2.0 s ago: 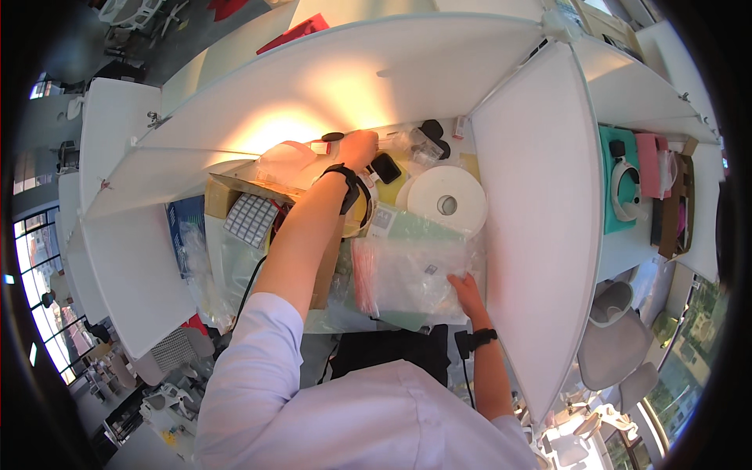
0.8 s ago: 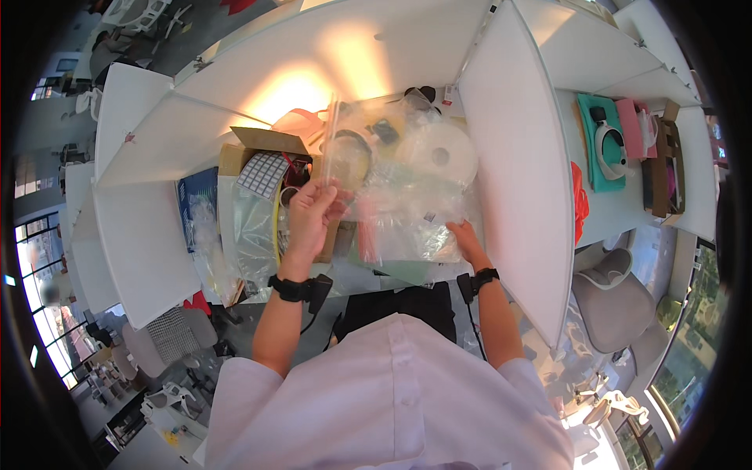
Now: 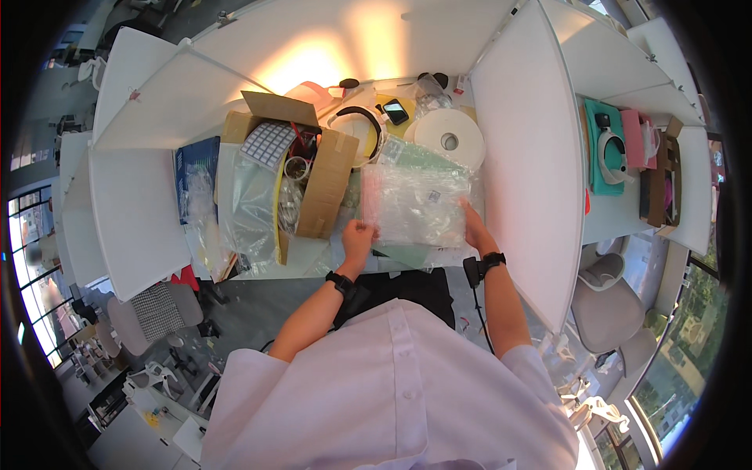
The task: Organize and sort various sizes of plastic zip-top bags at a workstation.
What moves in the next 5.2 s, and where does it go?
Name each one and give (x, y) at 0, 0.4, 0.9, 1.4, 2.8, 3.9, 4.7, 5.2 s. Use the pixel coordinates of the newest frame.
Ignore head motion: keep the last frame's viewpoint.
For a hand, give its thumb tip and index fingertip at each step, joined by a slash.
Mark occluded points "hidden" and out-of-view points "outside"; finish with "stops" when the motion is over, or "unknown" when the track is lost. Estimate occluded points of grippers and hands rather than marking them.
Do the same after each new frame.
stack of clear zip-top bags with red seals: (415, 206) (415, 206) (415, 206) (415, 206) (415, 208) (419, 221) (388, 242) (341, 269)
left hand: (372, 226)/(369, 227) (374, 221)/(363, 214) (363, 204)/(364, 210) (369, 195)/(367, 194) (373, 205)/(361, 195) (381, 225)/(381, 215) (349, 242)/(352, 232) (310, 247)/(322, 240)
right hand: (461, 196)/(450, 197) (458, 203)/(450, 200) (450, 208)/(449, 200) (449, 209)/(450, 200) (446, 213)/(447, 206) (452, 223)/(449, 212) (444, 238)/(440, 225) (415, 247)/(390, 229)

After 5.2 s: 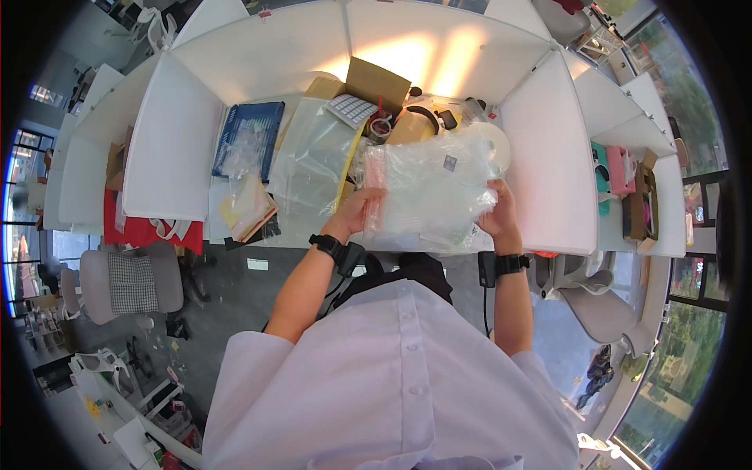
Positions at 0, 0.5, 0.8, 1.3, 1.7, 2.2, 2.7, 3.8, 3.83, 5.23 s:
stack of clear zip-top bags with red seals: (429, 194) (408, 180) (381, 196) (358, 196) (325, 186) (305, 172) (315, 174) (331, 160) (331, 160) (314, 186)
left hand: (382, 192)/(391, 192) (372, 180)/(377, 179) (335, 194)/(340, 193) (304, 203)/(312, 200) (278, 187)/(294, 184) (263, 165)/(274, 162) (276, 159)/(283, 155) (285, 164)/(287, 134) (285, 164)/(287, 134) (277, 167)/(282, 168)
right hand: (491, 181)/(469, 171) (446, 162)/(416, 164) (419, 179)/(391, 181) (398, 175)/(374, 179) (360, 171)/(342, 174) (354, 153)/(342, 154) (341, 176)/(348, 171) (351, 178)/(372, 162) (352, 178)/(370, 162) (337, 179)/(341, 176)

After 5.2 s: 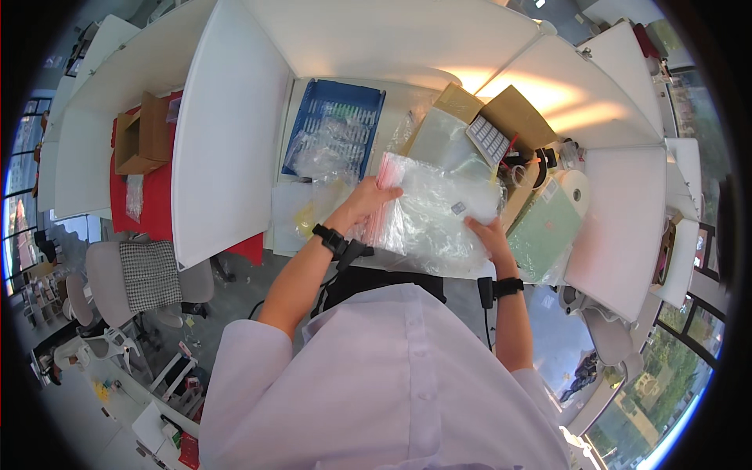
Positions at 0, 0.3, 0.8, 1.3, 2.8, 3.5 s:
stack of clear zip-top bags with red seals: (432, 215) (446, 185) (450, 195) stops
small clear zip-top bag: (333, 202) (333, 202) (333, 202) (339, 209) (446, 184) (437, 183)
left hand: (401, 192)/(399, 189) (416, 163)/(412, 162) (378, 189)/(369, 171) (342, 225)/(335, 209) (408, 185)/(417, 185) (409, 192)/(413, 190)
right hand: (467, 219)/(466, 213) (481, 198)/(479, 193) (486, 205)/(485, 202) (486, 207)/(485, 203) (486, 206)/(479, 202) (489, 197)/(478, 195)

